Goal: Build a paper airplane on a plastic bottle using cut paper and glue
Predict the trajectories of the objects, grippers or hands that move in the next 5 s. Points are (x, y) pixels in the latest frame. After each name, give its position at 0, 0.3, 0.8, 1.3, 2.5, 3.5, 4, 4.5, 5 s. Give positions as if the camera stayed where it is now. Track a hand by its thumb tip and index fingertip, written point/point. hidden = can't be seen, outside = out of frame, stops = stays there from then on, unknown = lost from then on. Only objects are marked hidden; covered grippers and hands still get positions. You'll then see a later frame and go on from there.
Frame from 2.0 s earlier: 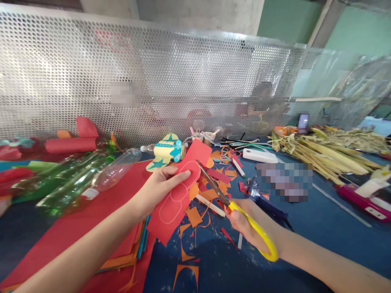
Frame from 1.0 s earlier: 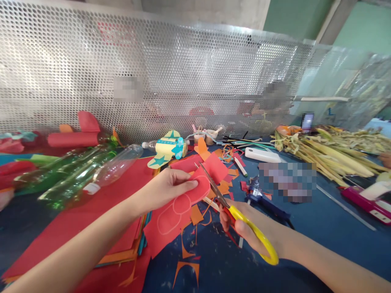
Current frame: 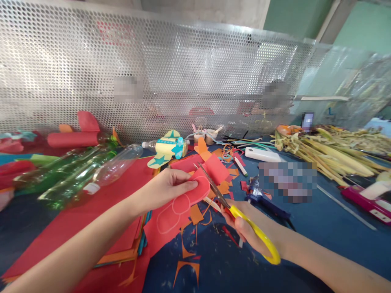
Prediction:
red paper strip with drawn propeller outline: (180, 203) (179, 203) (177, 202) (175, 202) (173, 184) (171, 186) (172, 187) (172, 185) (170, 179)
left hand: (201, 185)/(191, 198) (201, 185)/(197, 197) (199, 184)/(189, 197) (197, 185)/(195, 195) (197, 191)/(202, 209) (198, 184)/(195, 207) (198, 185)/(194, 209) (200, 185)/(197, 207) (200, 185)/(195, 203)
right hand: (234, 219)/(234, 229) (231, 218)/(231, 227) (231, 221)/(233, 227) (230, 220)/(236, 228) (246, 225)/(234, 231) (237, 231)/(217, 230) (237, 232)/(225, 232) (239, 229)/(232, 233) (241, 227)/(230, 230)

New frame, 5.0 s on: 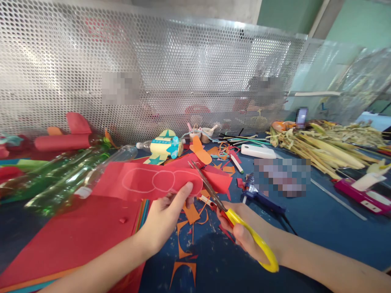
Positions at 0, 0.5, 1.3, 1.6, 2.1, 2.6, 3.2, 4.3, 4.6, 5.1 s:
red paper strip with drawn propeller outline: (162, 181) (164, 171) (165, 171) (165, 170) (164, 167) (166, 164) (167, 163) (179, 170) stops
left hand: (194, 185)/(189, 203) (190, 178)/(190, 186) (191, 178)/(193, 186) (189, 176)/(191, 184) (188, 176)/(190, 182) (186, 175)/(188, 182) (184, 173)/(179, 189) (202, 183)/(205, 195) (201, 184)/(206, 195) (199, 184)/(202, 196)
right hand: (234, 227)/(225, 229) (228, 225)/(230, 228) (225, 224)/(228, 227) (227, 224)/(232, 230) (228, 221)/(232, 229) (229, 218)/(231, 230) (225, 224)/(232, 234) (232, 229)/(226, 241) (231, 226)/(228, 234) (231, 223)/(234, 229)

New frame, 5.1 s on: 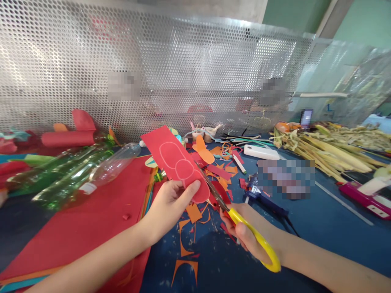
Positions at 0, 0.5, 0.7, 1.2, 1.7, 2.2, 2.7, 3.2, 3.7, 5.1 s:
red paper strip with drawn propeller outline: (183, 168) (183, 167) (185, 165) (184, 167) (191, 174) (192, 175) (190, 174) (190, 173) (190, 173) (196, 178)
left hand: (203, 182)/(205, 195) (202, 182)/(201, 194) (197, 177)/(196, 191) (195, 175)/(200, 182) (205, 184)/(208, 194) (204, 184)/(211, 187) (204, 184)/(208, 191) (202, 183)/(202, 194) (200, 182)/(194, 195) (206, 186)/(209, 188)
right hand: (236, 222)/(237, 229) (233, 226)/(236, 230) (234, 224)/(238, 230) (226, 226)/(230, 231) (240, 234)/(224, 234) (235, 226)/(229, 230) (237, 233)/(232, 230) (235, 234)/(235, 231) (234, 237)/(235, 231) unknown

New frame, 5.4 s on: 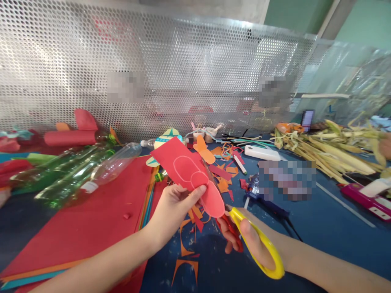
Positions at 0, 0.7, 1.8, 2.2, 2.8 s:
left hand: (206, 187)/(208, 191) (208, 187)/(209, 191) (206, 186)/(208, 187) (205, 185)/(207, 185) (203, 183)/(204, 182)

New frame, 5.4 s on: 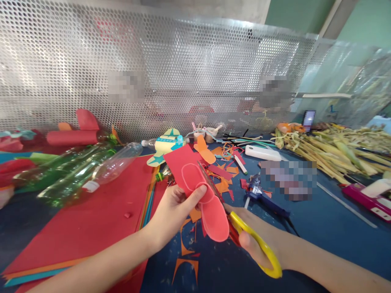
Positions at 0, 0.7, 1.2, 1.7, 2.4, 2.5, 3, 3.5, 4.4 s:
left hand: (209, 186)/(211, 199) (208, 186)/(209, 201) (208, 187)/(210, 199) (199, 176)/(201, 172) (203, 181)/(205, 181) stops
right hand: (249, 236)/(228, 238) (235, 228)/(232, 234) (237, 233)/(223, 234) (238, 233)/(228, 234) unknown

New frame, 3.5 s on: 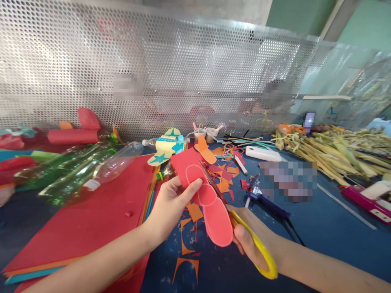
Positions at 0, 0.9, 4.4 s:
red paper strip with drawn propeller outline: (206, 195) (206, 195) (206, 208)
left hand: (204, 179)/(205, 180) (204, 179)/(204, 180) (209, 182)/(208, 191)
right hand: (232, 228)/(233, 238) (228, 229)/(232, 238) (237, 227)/(218, 231)

